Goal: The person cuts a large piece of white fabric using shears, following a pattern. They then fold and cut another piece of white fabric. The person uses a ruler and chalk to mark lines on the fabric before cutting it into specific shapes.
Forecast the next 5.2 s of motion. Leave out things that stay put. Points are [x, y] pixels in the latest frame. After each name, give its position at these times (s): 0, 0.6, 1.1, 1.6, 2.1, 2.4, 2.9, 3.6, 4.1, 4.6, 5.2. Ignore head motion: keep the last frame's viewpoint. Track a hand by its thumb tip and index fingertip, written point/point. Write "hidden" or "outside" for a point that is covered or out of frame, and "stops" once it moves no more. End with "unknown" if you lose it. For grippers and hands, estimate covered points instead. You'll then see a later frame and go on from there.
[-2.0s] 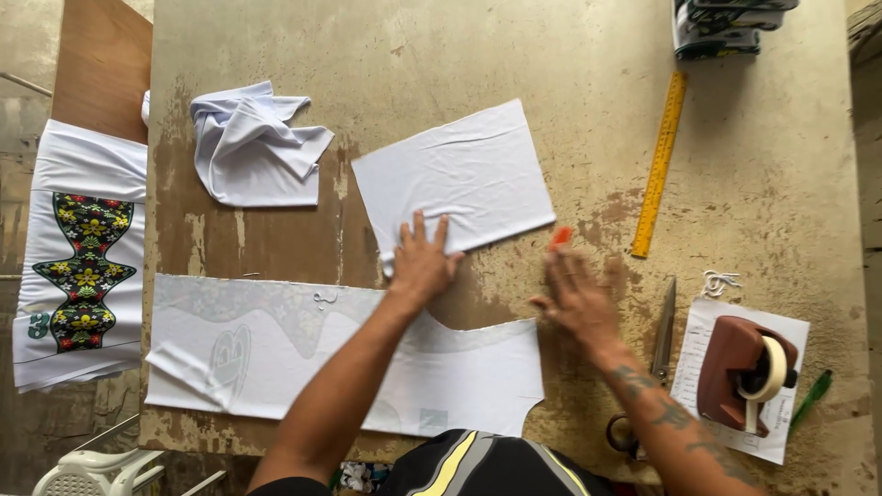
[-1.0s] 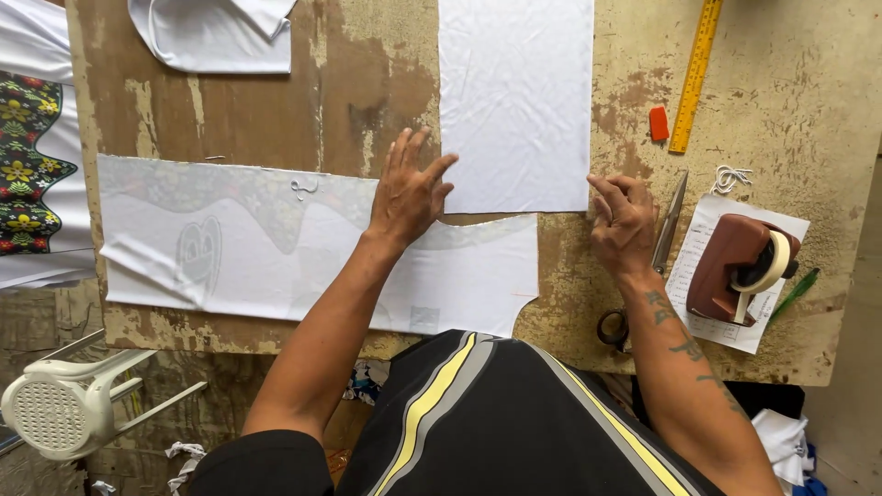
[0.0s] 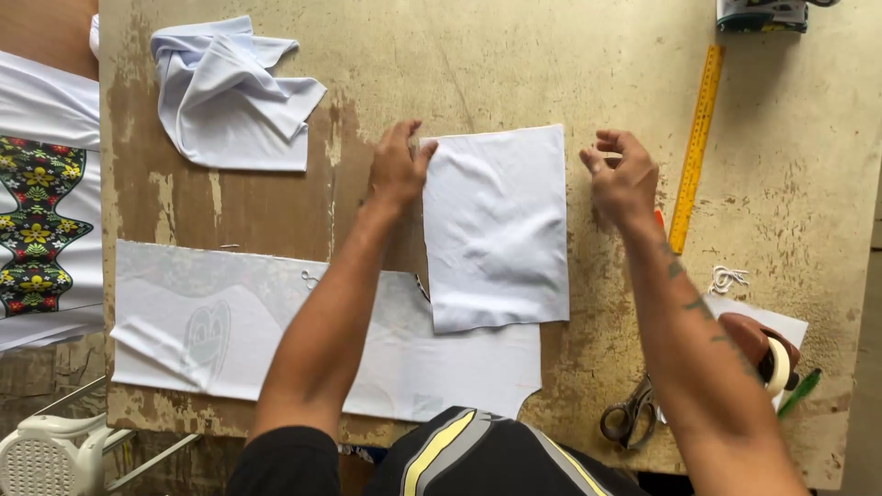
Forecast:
rectangular white fabric piece: [496, 227] [487, 199] stops
yellow ruler: [696, 150] [696, 150] [696, 150] [696, 150] [686, 150] [595, 119] [556, 122] [552, 111] [549, 111] [556, 113] [559, 115]
left hand: [434, 143]/[419, 123] [435, 197]/[436, 174] [396, 297]/[389, 266] [442, 309]/[430, 276] [505, 265]/[503, 238] [506, 176]/[506, 145] [500, 154]/[497, 123] [503, 149]/[491, 118] [502, 150]/[488, 116] [477, 129]/[488, 117] [478, 127]/[480, 43]
right hand: [584, 151]/[599, 135] [537, 219]/[548, 187] [536, 312]/[548, 289] [573, 296]/[594, 275] [665, 185]/[692, 178] [639, 145]/[621, 122] [591, 140]/[596, 120] [585, 126]/[591, 108] [580, 128]/[586, 111] [591, 132]/[599, 106] [652, 241]/[663, 236]

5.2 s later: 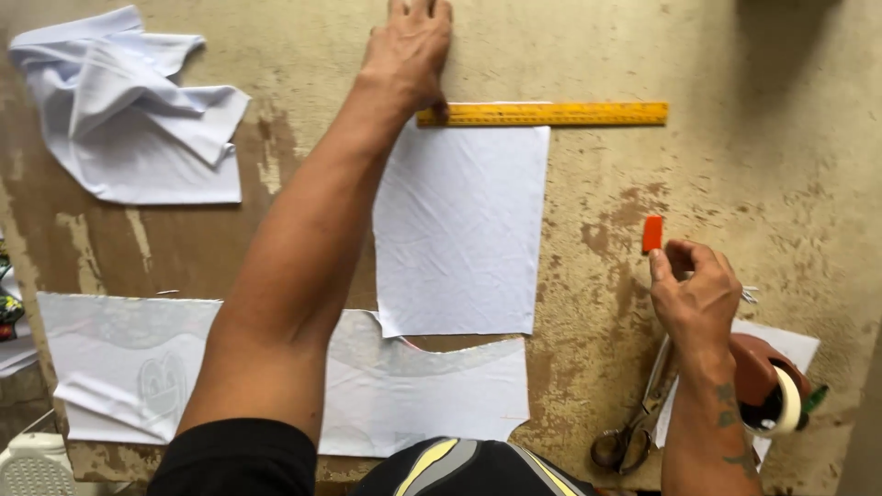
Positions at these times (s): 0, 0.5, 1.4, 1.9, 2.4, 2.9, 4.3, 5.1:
yellow ruler: [543, 114] [543, 114] [543, 114] [575, 97] [605, 115] [516, 257] [527, 250] [618, 278]
orange tailor's chalk: [652, 234] [549, 159] [719, 139] [688, 148] [659, 158] [601, 317] hidden hidden
left hand: [447, 123]/[442, 12] [441, 104]/[447, 33] [440, 82]/[446, 19] [430, 169]/[415, 119] [435, 165]/[414, 112] [521, 272]/[522, 208] [529, 295]/[534, 199] [511, 296]/[497, 243]
right hand: [657, 254]/[670, 245] [542, 160]/[543, 156] [738, 129]/[742, 121] [643, 132]/[660, 116] [626, 166]/[628, 166] [581, 300]/[589, 289] [586, 271]/[582, 270] [548, 336]/[559, 307]

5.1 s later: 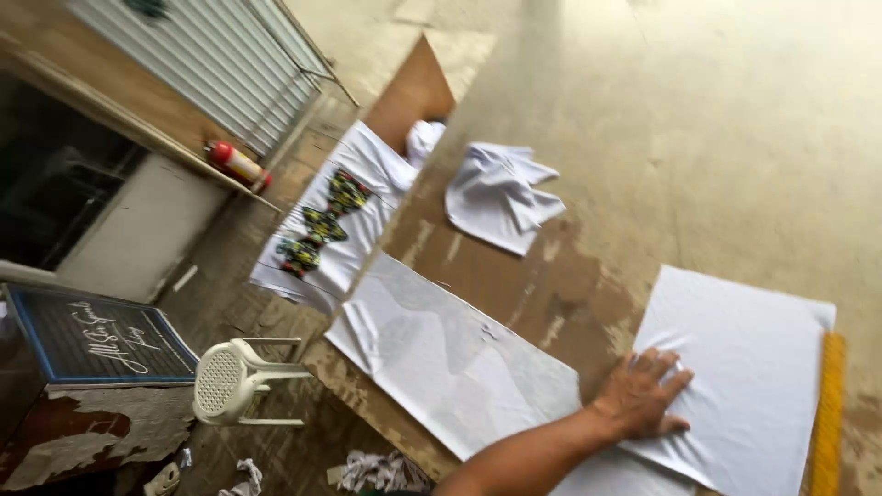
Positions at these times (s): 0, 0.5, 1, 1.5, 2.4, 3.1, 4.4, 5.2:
folded printed white shirt panel: [462, 375] [462, 375] [462, 375] [462, 375] [485, 388] [523, 353] [531, 335] [524, 344]
left hand: [684, 429]/[688, 374] [547, 388]/[550, 363] [559, 382]/[566, 351] [563, 403]/[557, 358] [550, 369]/[544, 362] [605, 316]/[601, 310] [607, 394]/[623, 338] [588, 310]/[596, 288]
right hand: [719, 475]/[743, 448] [664, 493]/[675, 474] [661, 475]/[706, 472] outside/[654, 477] [708, 493]/[714, 495] [728, 445]/[743, 448] [682, 477]/[722, 455] [691, 486]/[736, 458]

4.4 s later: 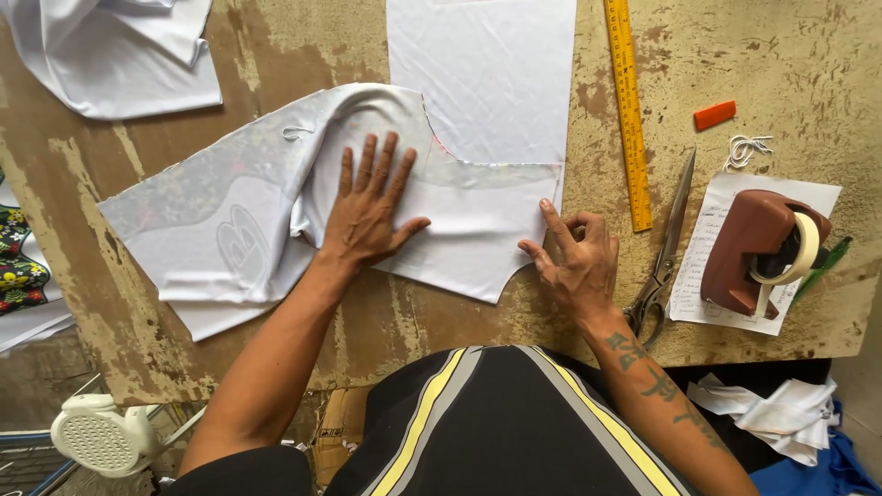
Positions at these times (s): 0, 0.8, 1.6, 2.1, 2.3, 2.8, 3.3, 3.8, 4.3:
orange tailor's chalk: [714, 116] [714, 116] [714, 116] [714, 116] [714, 116] [711, 97] [429, 102] [410, 22] [472, 159]
left hand: [432, 216]/[412, 146] [366, 131]/[357, 99] [417, 150]/[399, 101] [452, 200]/[425, 131] [452, 196]/[428, 136] [456, 198]/[431, 138] [458, 192]/[428, 130] [457, 184]/[431, 131] [473, 200]/[427, 128]
right hand: [527, 241]/[547, 201] [536, 243]/[559, 195] [523, 241]/[557, 190] [599, 190]/[634, 144] [715, 126]/[705, 75] [712, 112]/[711, 99] [425, 103]/[433, 103] [421, 34]/[428, 44] [487, 165]/[480, 160]

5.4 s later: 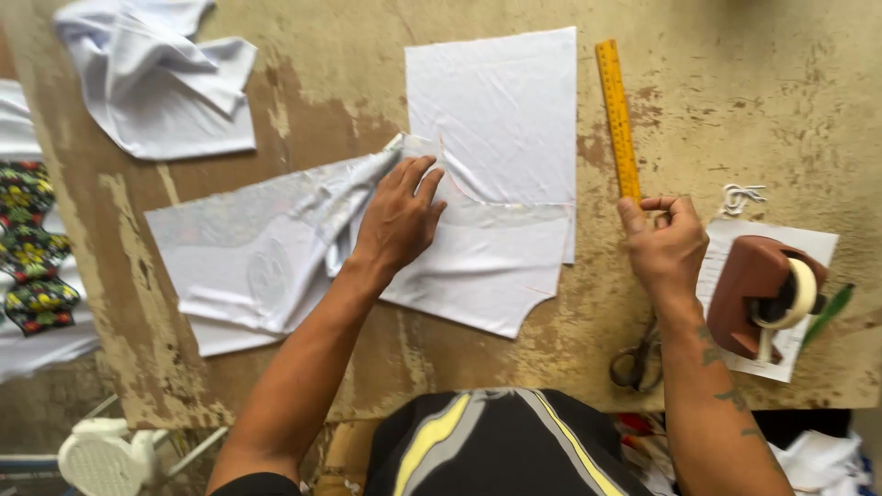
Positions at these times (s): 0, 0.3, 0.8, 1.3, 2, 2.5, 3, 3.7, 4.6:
yellow ruler: [622, 145] [630, 158] [421, 136] [424, 120] [420, 119] [419, 116] [419, 117] [389, 33] [382, 30]
orange tailor's chalk: hidden hidden [424, 201] [447, 219] [427, 164] [397, 107] outside [422, 8] [422, 33]
left hand: [441, 204]/[440, 172] [428, 189]/[429, 157] [402, 146]/[412, 124] [414, 174]/[425, 108] [407, 168]/[419, 102] [407, 166]/[417, 100] [406, 167]/[418, 99] [429, 54]/outside [442, 78]/outside
right hand: [633, 209]/[645, 209] [622, 209]/[648, 208] [415, 185]/[437, 192] [455, 234]/[459, 229] [447, 172]/[456, 171] [422, 116]/[429, 125] outside/[475, 9] [451, 40]/[452, 27] [442, 62]/[443, 56]

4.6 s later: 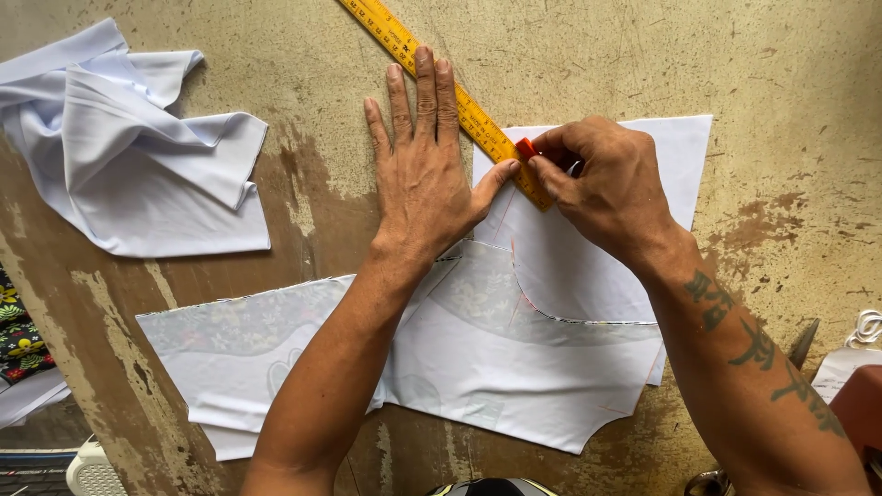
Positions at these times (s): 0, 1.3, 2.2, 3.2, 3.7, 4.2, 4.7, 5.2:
rectangular white fabric piece: [586, 248] [609, 346] [596, 365] [596, 365] [596, 365] [596, 365] [596, 365] [586, 368]
orange tailor's chalk: [528, 152] [745, 438] [565, 439] [569, 431] [643, 310] [629, 395] [588, 414] [651, 489]
left hand: [521, 160]/[441, 65] [547, 485]/[554, 459] [542, 485]/[550, 467] [542, 470]/[549, 460] [530, 473]/[548, 473] [518, 449]/[518, 433] [543, 475]/[551, 459] [515, 466]/[524, 453]
right hand: [532, 157]/[535, 149] [754, 457]/[765, 439] [561, 451]/[569, 448] [570, 443]/[582, 436] [644, 310]/[654, 320] [635, 411]/[637, 389] [587, 437]/[597, 421] outside

